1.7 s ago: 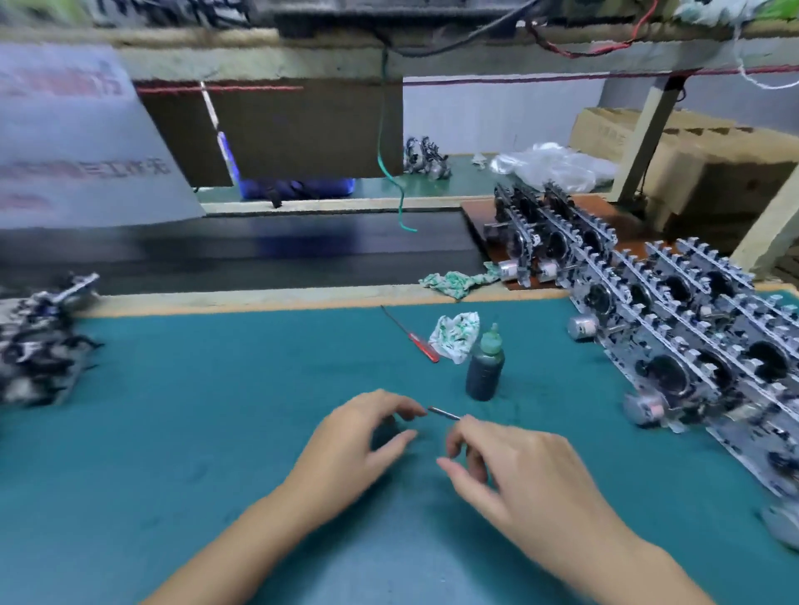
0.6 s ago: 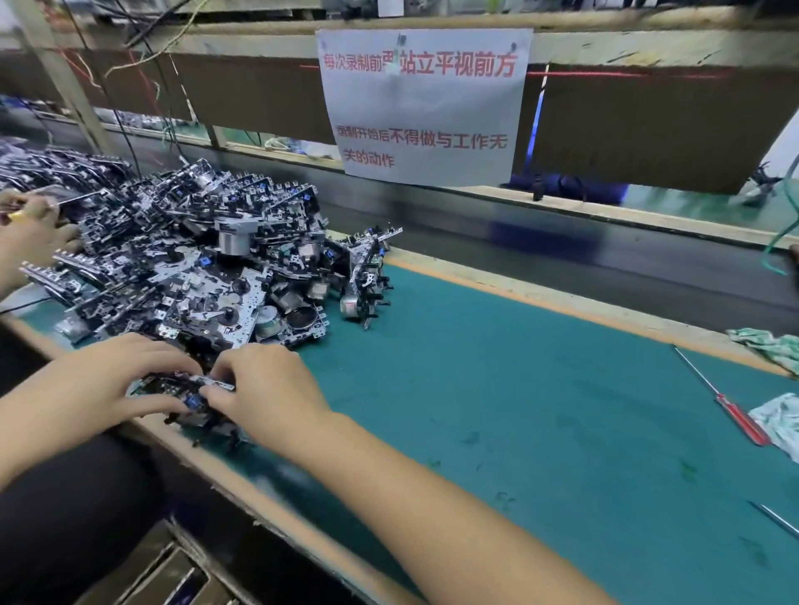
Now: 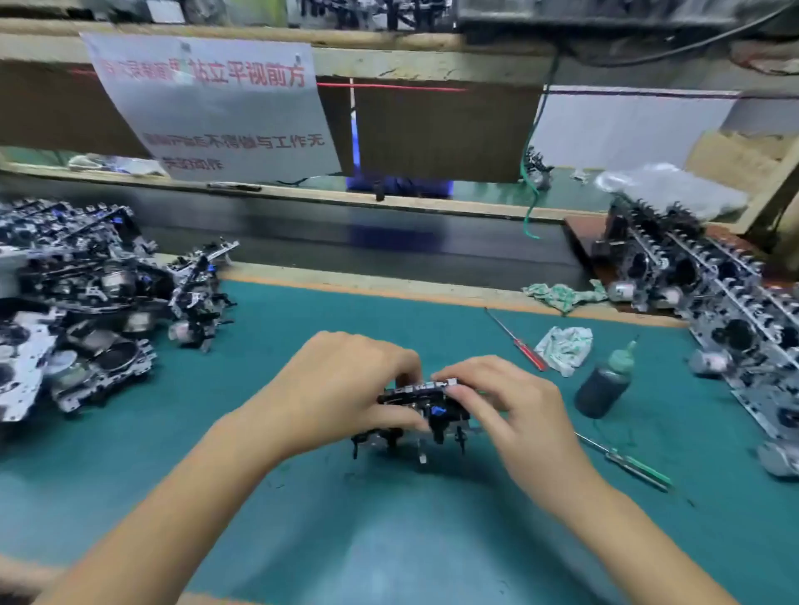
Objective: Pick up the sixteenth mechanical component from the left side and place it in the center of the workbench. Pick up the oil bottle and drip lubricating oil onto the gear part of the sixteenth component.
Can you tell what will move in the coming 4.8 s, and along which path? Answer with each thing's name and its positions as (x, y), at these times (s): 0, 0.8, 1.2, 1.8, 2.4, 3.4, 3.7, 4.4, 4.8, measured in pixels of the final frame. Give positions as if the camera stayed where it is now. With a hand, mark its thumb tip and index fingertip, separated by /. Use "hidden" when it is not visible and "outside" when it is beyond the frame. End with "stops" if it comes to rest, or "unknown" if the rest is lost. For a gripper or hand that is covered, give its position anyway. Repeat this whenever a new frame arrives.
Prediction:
metal cassette mechanism with motor: (412, 415) (542, 456) (545, 454) (553, 455) (536, 455) (497, 416) (502, 424) stops
green-handled screwdriver: (614, 457) (614, 457) (614, 457) (614, 457) hidden (581, 432) (602, 455) (616, 475) (626, 476)
left hand: (442, 417)/(418, 378) (527, 523)/(531, 383) (527, 530)/(502, 363) (533, 528)/(532, 379) (537, 518)/(516, 370) (466, 349)/(535, 393) (477, 358)/(539, 407) (483, 363)/(539, 408) (472, 365)/(535, 407)
right hand: (449, 386)/(432, 387) (629, 477)/(609, 472) (623, 471)/(607, 470) (639, 457)/(634, 446) (546, 508)/(533, 400) (573, 424)/(580, 430) (546, 410)/(564, 451) (537, 437)/(567, 483) (539, 434)/(579, 487)

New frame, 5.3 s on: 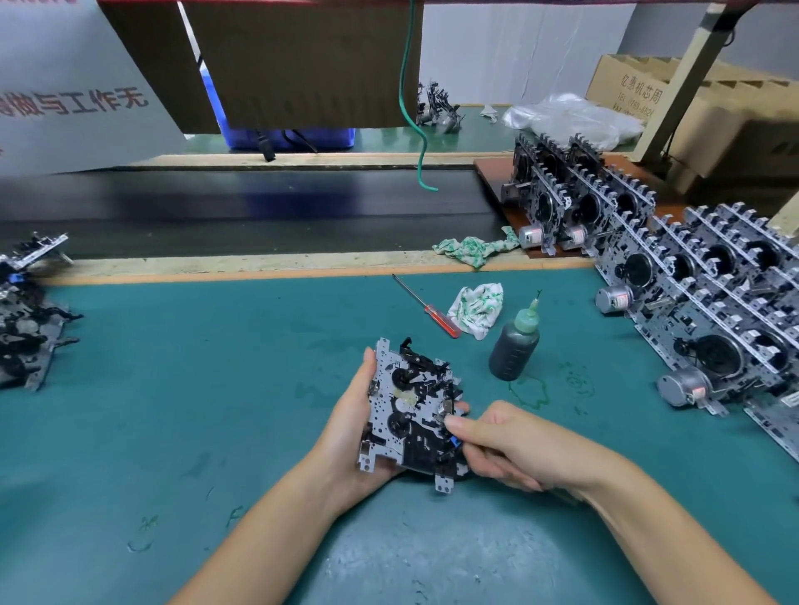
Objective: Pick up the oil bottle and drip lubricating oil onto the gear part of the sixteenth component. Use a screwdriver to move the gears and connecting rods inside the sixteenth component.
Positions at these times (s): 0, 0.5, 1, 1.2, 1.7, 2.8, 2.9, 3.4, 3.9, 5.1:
metal cassette mechanism with motor: (413, 414) (415, 415) (408, 399) (402, 421) (423, 443) (440, 453) (436, 451) (435, 451) (439, 447) (442, 453)
green-handled screwdriver: (518, 467) (522, 468) (520, 426) (521, 423) (522, 415) stops
left hand: (375, 350)/(445, 384) (377, 350)/(448, 382) (336, 333)/(439, 370) (371, 329)/(455, 391) (359, 372)/(362, 435) (433, 558)/(360, 526) (424, 545)/(359, 515) (412, 513)/(344, 513) (438, 526)/(354, 497) (439, 509)/(355, 518)
right hand: (442, 411)/(503, 477) (442, 415)/(506, 468) (475, 373)/(480, 418) (464, 406)/(458, 377) (463, 499)/(500, 463) (456, 492)/(520, 478) (456, 492)/(519, 478) (467, 504)/(520, 486) (462, 489)/(524, 491) (469, 516)/(527, 492)

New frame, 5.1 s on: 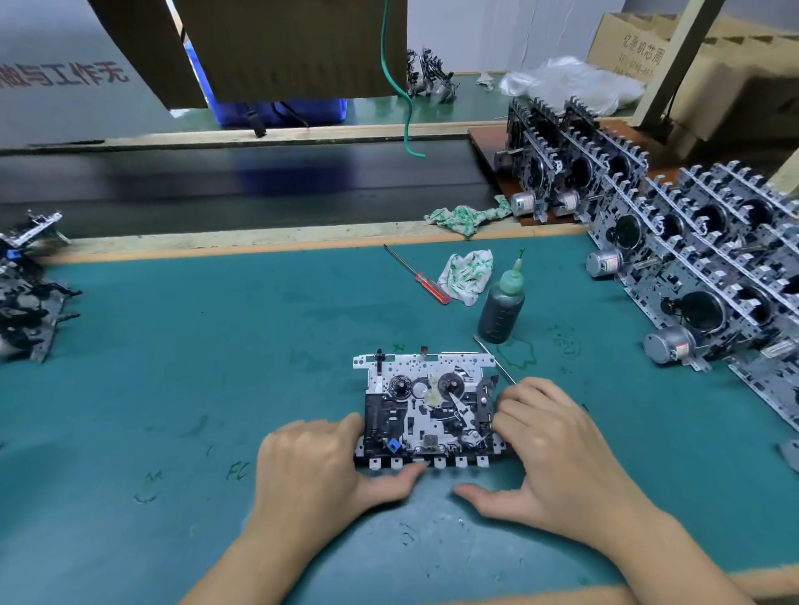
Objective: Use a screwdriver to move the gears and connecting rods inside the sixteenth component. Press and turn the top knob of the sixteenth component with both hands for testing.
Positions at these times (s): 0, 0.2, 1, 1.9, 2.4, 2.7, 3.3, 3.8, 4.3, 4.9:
metal cassette mechanism with motor: (428, 409) (428, 408) (412, 404) (427, 394) (431, 397) (428, 397) (427, 396) (428, 394) (427, 393) (413, 395)
left hand: (424, 459)/(345, 469) (428, 494)/(343, 460) (370, 368)/(326, 436) (438, 367)/(456, 350) (426, 373)/(455, 352) (431, 370)/(458, 350) (426, 367)/(457, 349) (425, 374)/(456, 354) (436, 370)/(465, 342) (393, 374)/(402, 353)
right hand: (454, 466)/(511, 445) (459, 449)/(509, 443) (470, 381)/(486, 449) (430, 400)/(436, 362) (426, 407)/(430, 369) (456, 413)/(474, 394) (431, 409)/(434, 366) (428, 411)/(431, 375) (468, 403)/(482, 383) (441, 372)/(460, 358)

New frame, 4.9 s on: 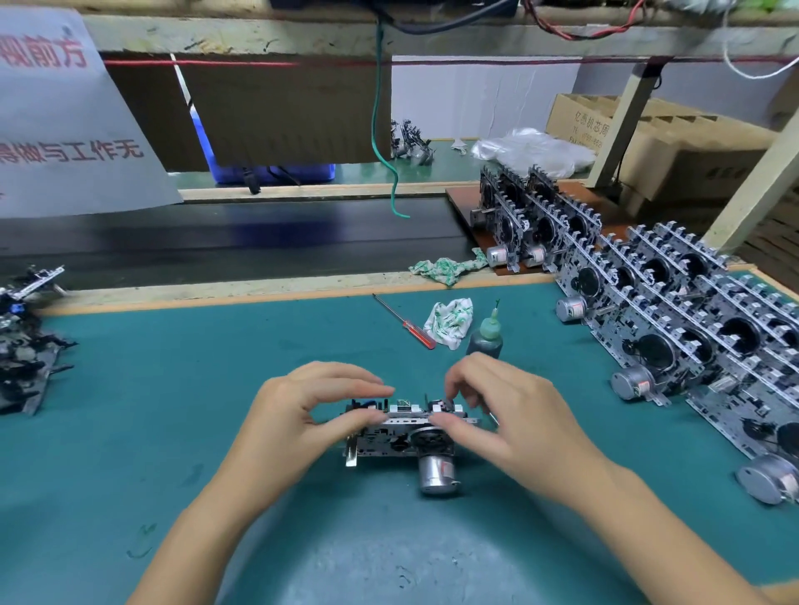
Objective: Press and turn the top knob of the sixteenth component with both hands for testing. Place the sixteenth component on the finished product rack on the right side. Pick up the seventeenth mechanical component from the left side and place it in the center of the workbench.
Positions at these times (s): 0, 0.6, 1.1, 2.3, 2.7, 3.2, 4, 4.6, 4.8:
metal cassette mechanism with motor: (409, 433) (487, 428) (795, 455) hidden hidden (716, 490) stops
metal cassette mechanism with motor: hidden hidden hidden outside outside (269, 391) (421, 439) stops
left hand: (389, 415)/(396, 396) (463, 385)/(462, 382) (736, 418)/(760, 366) outside outside (253, 360)/(247, 379) (413, 522)/(401, 379) (415, 515)/(400, 378) (412, 522)/(400, 384)
right hand: (432, 412)/(448, 399) (503, 404)/(540, 418) outside (46, 486)/(26, 467) outside (317, 351)/(303, 351) (483, 435)/(481, 454) (465, 439)/(466, 429) (439, 489)/(436, 379)

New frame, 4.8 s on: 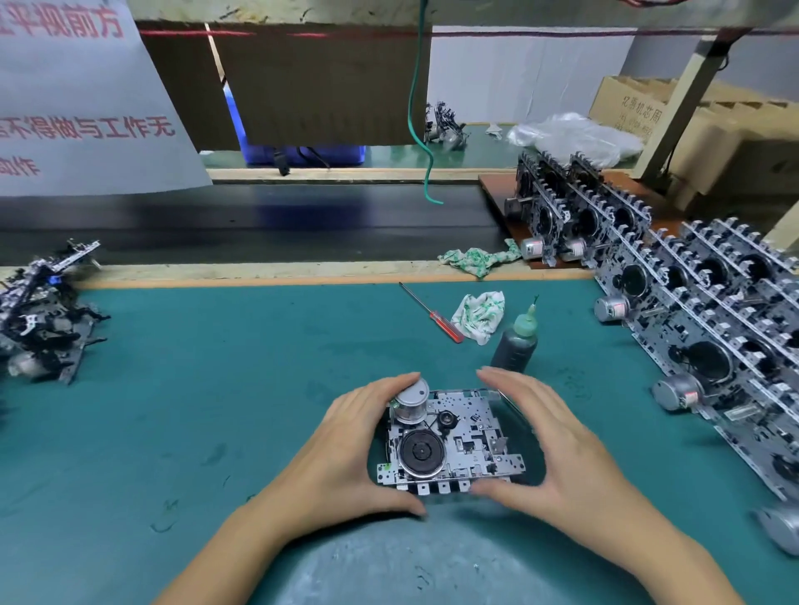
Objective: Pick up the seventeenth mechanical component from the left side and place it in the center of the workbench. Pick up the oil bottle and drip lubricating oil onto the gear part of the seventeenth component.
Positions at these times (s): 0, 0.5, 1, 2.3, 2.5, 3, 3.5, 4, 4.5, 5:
metal cassette mechanism with motor: (447, 439) (441, 435) (385, 394) (400, 404) (401, 404) (402, 403) (406, 405) (404, 398) (404, 392) (396, 402)
green-handled screwdriver: (525, 423) (525, 423) (525, 423) (497, 447) (497, 452) (504, 460) (507, 460) (516, 455) (508, 419) (503, 428)
left hand: (434, 523)/(428, 379) (424, 498)/(381, 341) (337, 326)/(438, 348) (369, 341)/(439, 377) (368, 341)/(438, 377) (370, 342)/(437, 379) (375, 343)/(436, 375) (358, 340)/(434, 372) (344, 342)/(433, 373) (370, 350)/(435, 371)
right hand: (465, 492)/(466, 376) (457, 498)/(441, 395) (458, 379)/(449, 406) (436, 403)/(448, 450) (434, 409)/(456, 449) (432, 406)/(473, 451) (430, 407)/(490, 455) (445, 404)/(500, 465) (468, 367)/(453, 401) (481, 371)/(512, 344)

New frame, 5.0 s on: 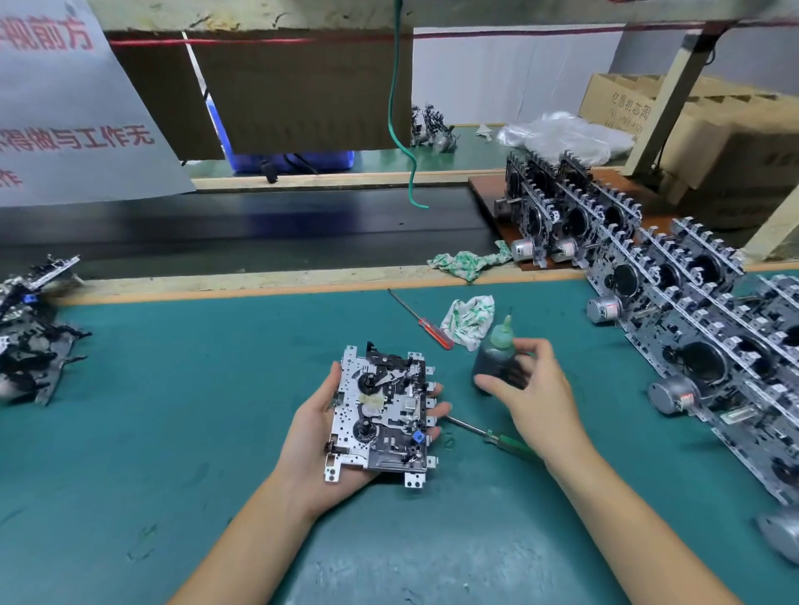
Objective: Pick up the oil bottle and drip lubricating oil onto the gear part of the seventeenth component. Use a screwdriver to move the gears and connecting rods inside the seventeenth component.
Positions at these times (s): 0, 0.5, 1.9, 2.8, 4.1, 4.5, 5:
metal cassette mechanism with motor: (382, 415) (386, 419) (386, 422) (383, 398) (416, 452) (419, 448) (430, 452)
dark oil bottle with green nozzle: (496, 357) (530, 354) (512, 356) (489, 357) (481, 358) stops
left hand: (354, 361)/(423, 381) (357, 362)/(426, 383) (360, 361)/(429, 388) (308, 345)/(408, 370) (350, 359)/(354, 402) (408, 525)/(349, 482) (428, 518)/(358, 522)
right hand: (471, 378)/(501, 350) (534, 324)/(514, 344) (496, 344)/(490, 355) (473, 371)/(482, 329) (462, 518)/(501, 488) (451, 497)/(498, 470) (467, 489)/(514, 484)

